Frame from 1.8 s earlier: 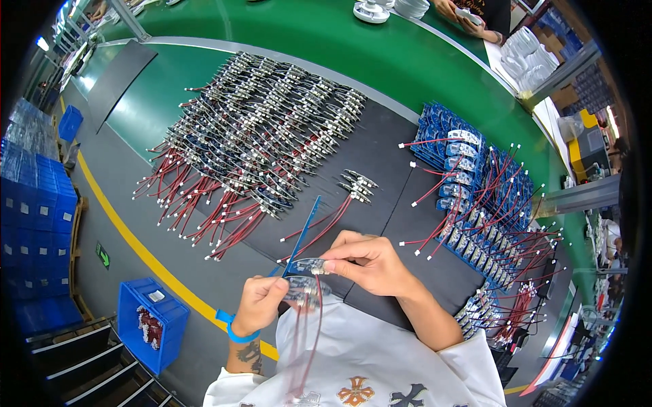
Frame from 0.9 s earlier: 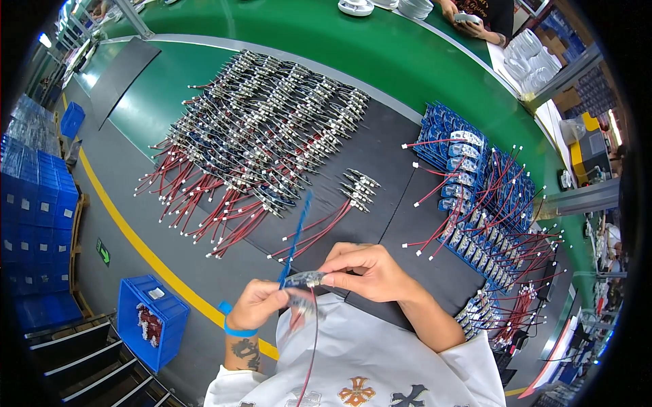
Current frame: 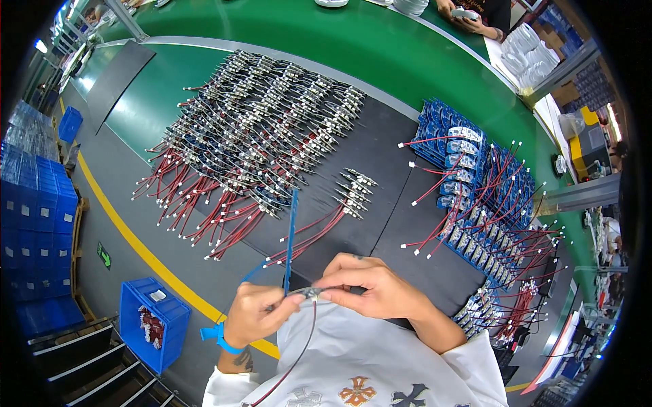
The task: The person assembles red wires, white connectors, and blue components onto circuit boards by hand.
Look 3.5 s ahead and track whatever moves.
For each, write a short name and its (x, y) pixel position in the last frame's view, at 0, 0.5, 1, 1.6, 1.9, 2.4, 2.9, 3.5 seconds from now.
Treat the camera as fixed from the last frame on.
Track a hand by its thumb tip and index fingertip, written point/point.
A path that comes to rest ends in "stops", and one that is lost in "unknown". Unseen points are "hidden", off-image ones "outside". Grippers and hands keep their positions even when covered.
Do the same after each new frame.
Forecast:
thin blue circuit board edge strip: (291, 242) (286, 247) (210, 258) (374, 254) (412, 257) stops
small bunch of red-wired circuit boards: (356, 192) (356, 192) (356, 192) (356, 192) (358, 194) (357, 185) (358, 177) (382, 126)
small circuit board with red wire: (351, 207) (351, 207) (351, 207) (351, 207) (349, 206) (348, 195) (351, 186) (378, 135)
small circuit board with red wire: (308, 294) (311, 305) (329, 231) (341, 215) (342, 214) (337, 203) (341, 193) (371, 141)
left hand: (293, 299)/(291, 304) (294, 311)/(291, 331) (246, 292)/(259, 317) (344, 297)/(331, 288) (334, 233)/(328, 220) (328, 216)/(326, 212) (330, 206)/(329, 203) (361, 149)/(356, 149)
right hand: (326, 297)/(318, 287) (327, 305)/(317, 299) (347, 237)/(345, 229) (374, 282)/(374, 268) (416, 285)/(429, 267) (416, 287)/(421, 276) stops

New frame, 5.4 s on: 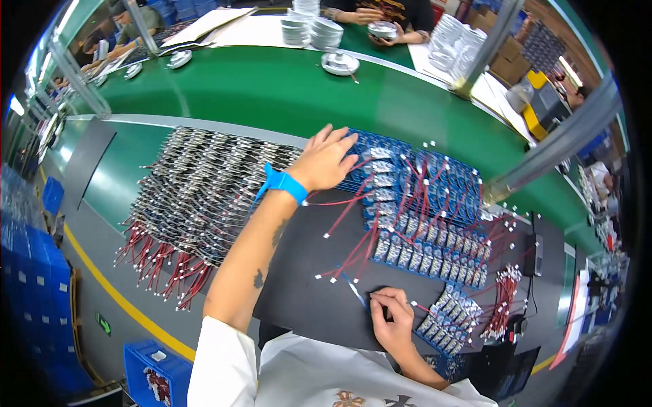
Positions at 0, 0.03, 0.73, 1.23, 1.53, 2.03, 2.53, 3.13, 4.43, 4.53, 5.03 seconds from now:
blue strip holding a row of wired boards: (380, 186) (380, 186) (334, 237) (322, 284) (320, 289) (345, 276) (350, 281) (350, 290) (365, 296) (365, 297) (356, 273)
black work mat: (285, 234) (285, 234) (285, 234) (285, 234) (285, 234) (263, 238) (267, 230) (260, 236) stops
left hand: (354, 158)/(354, 140) (360, 159)/(360, 141) (307, 208)/(306, 204) (290, 254)/(308, 251) (296, 265)/(308, 262) (292, 280)/(289, 254) (281, 273)/(282, 247) (327, 279)/(340, 281) (344, 284)/(341, 300) (341, 284)/(348, 299) (325, 273)/(344, 282)
right hand: (376, 303)/(376, 298) (375, 303)/(374, 298) (364, 299)/(366, 277) (334, 297)/(335, 304) (325, 308)/(334, 317) (342, 304)/(347, 316) (351, 313)/(354, 321) (344, 330)/(357, 332) (365, 306)/(373, 316) (366, 306)/(371, 319) (368, 284)/(358, 312)

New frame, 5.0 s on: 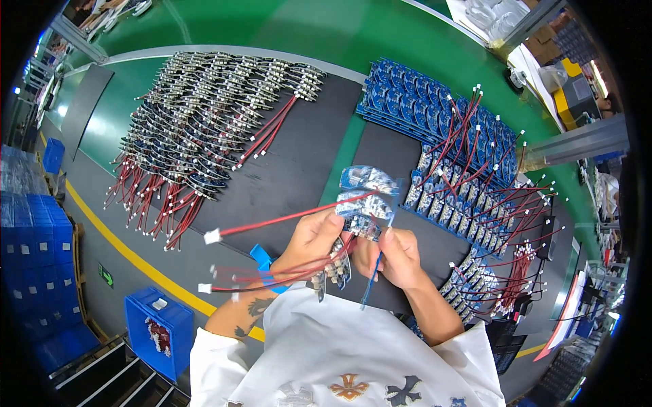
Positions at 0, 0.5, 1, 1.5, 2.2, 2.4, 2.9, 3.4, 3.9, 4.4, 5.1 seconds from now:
blue strip holding a row of wired boards: (372, 219) (400, 207) (408, 207) (408, 211) (387, 221) (358, 247) (350, 263) (347, 296) (393, 245) (362, 222) (362, 222)
small bunch of red-wired circuit boards: (334, 265) (307, 165) (310, 192) (301, 201) (300, 204) (300, 204) (300, 204) (300, 204) (300, 204) (300, 204) (291, 196)
left hand: (336, 215)/(357, 228) (300, 138)/(284, 157) (303, 181)/(287, 192) (294, 198)/(284, 197) (293, 224)/(298, 196) (325, 200)/(342, 227) (330, 215)/(353, 255) (323, 254)/(337, 285) (309, 244)/(304, 255) (312, 260)/(309, 258) (276, 235)/(273, 227)
right hand: (389, 233)/(372, 268) (408, 209)/(385, 241) (414, 210)/(389, 243) (415, 215)/(390, 248) (388, 239)/(371, 270) (354, 270)/(352, 286) (374, 246)/(362, 267) (360, 283)/(362, 285) (395, 218)/(407, 221) (327, 268)/(323, 249) (305, 219)/(304, 209)

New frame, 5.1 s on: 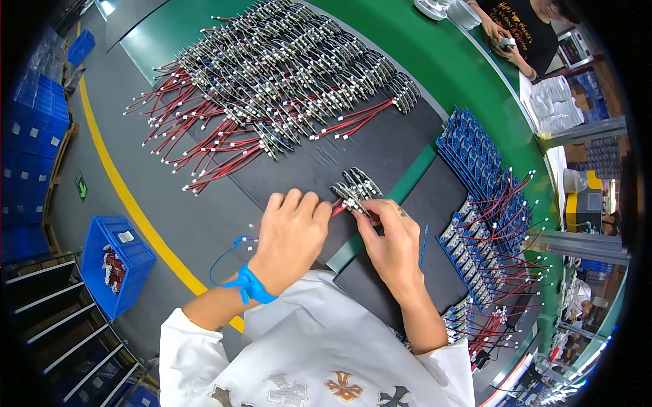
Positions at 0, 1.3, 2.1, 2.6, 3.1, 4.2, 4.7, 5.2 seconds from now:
small bunch of red-wired circuit boards: (356, 191) (350, 194) (322, 215) (343, 179) (382, 114) stops
blue panel of red-wired circuit boards: (472, 239) (472, 239) (472, 239) (472, 239) (472, 239) (472, 239) (450, 245) (420, 234)
left hand: (320, 222)/(322, 213) (324, 217)/(324, 211) (296, 238)/(295, 232) (313, 208)/(316, 199) (361, 130)/(356, 125) (402, 249)/(413, 234) (426, 229)/(425, 224) (364, 255)/(394, 237)
right hand: (359, 218)/(365, 208) (376, 206)/(383, 195) (352, 226)/(351, 212) (366, 196)/(363, 182) (402, 120)/(399, 116) (432, 253)/(440, 248) (409, 277)/(420, 275) (452, 255)/(435, 237)

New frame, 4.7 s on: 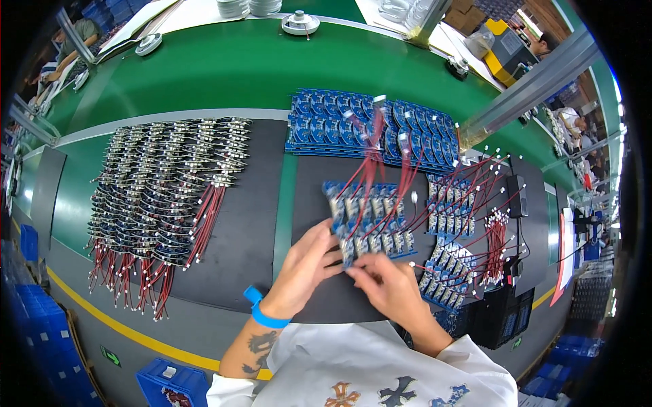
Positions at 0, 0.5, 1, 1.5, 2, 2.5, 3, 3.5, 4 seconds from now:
blue panel of red-wired circuit boards: (371, 222) (325, 240) (304, 279) (271, 295) (259, 292) (231, 345) (211, 345) (243, 314) (180, 357)
blue half panel of five wired boards: hidden hidden (331, 268) (379, 219) (355, 231) stops
small circuit board with red wire: hidden hidden hidden (256, 254) (246, 263) (230, 301) (219, 184) stops
small circuit board with red wire: hidden hidden hidden hidden hidden hidden (208, 327) (236, 290) (217, 197)
left hand: (326, 234)/(333, 222) (273, 299)/(299, 263) (255, 271)/(286, 261) (250, 282)/(265, 271) (239, 287)/(253, 284) (215, 320)/(237, 327) (190, 325)/(204, 334) (225, 300)/(241, 300) (158, 341)/(176, 344)
right hand: (355, 274)/(363, 266) (378, 228)/(353, 224) (347, 243)/(324, 253) (391, 201)/(381, 208) (534, 300)/(514, 266) (249, 289)/(242, 285) (231, 183)/(229, 176) (252, 291)/(241, 284) (227, 198)/(228, 194)

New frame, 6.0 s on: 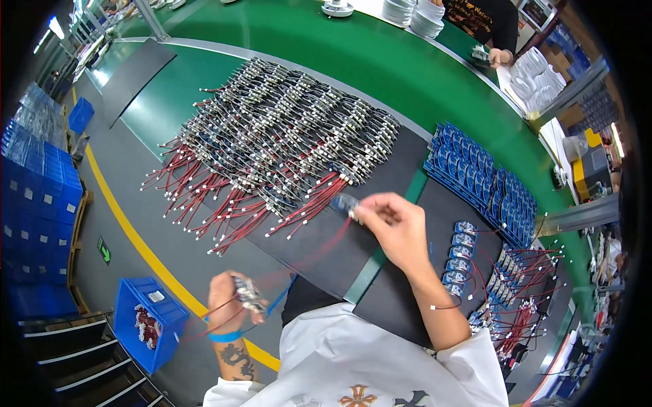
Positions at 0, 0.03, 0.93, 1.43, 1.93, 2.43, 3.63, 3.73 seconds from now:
blue panel of red-wired circuit boards: (247, 294) (240, 295) (275, 308) (271, 282) (292, 272) (276, 290) (417, 256) (417, 256)
small circuit board with red wire: (347, 205) (349, 194) (345, 187) (345, 187) hidden hidden hidden hidden
small circuit board with red wire: hidden hidden (326, 249) (343, 194) (343, 194) (343, 194) hidden hidden
small circuit board with red wire: hidden hidden (284, 313) (301, 286) (320, 316) (317, 335) (334, 195) (334, 195)
left hand: (222, 277)/(253, 286) (207, 276)/(239, 284) (254, 294)/(277, 304) (276, 286)/(295, 284) (306, 319)/(299, 339) (298, 335)/(287, 351) (402, 301)/(397, 293) (409, 300)/(404, 293)
right hand: (355, 220)/(358, 215) (355, 205)/(360, 202) (340, 253)/(335, 244) (322, 290)/(315, 277) (339, 315)/(329, 311) (334, 326)/(324, 324) (425, 317)/(435, 316) (437, 311)/(467, 298)

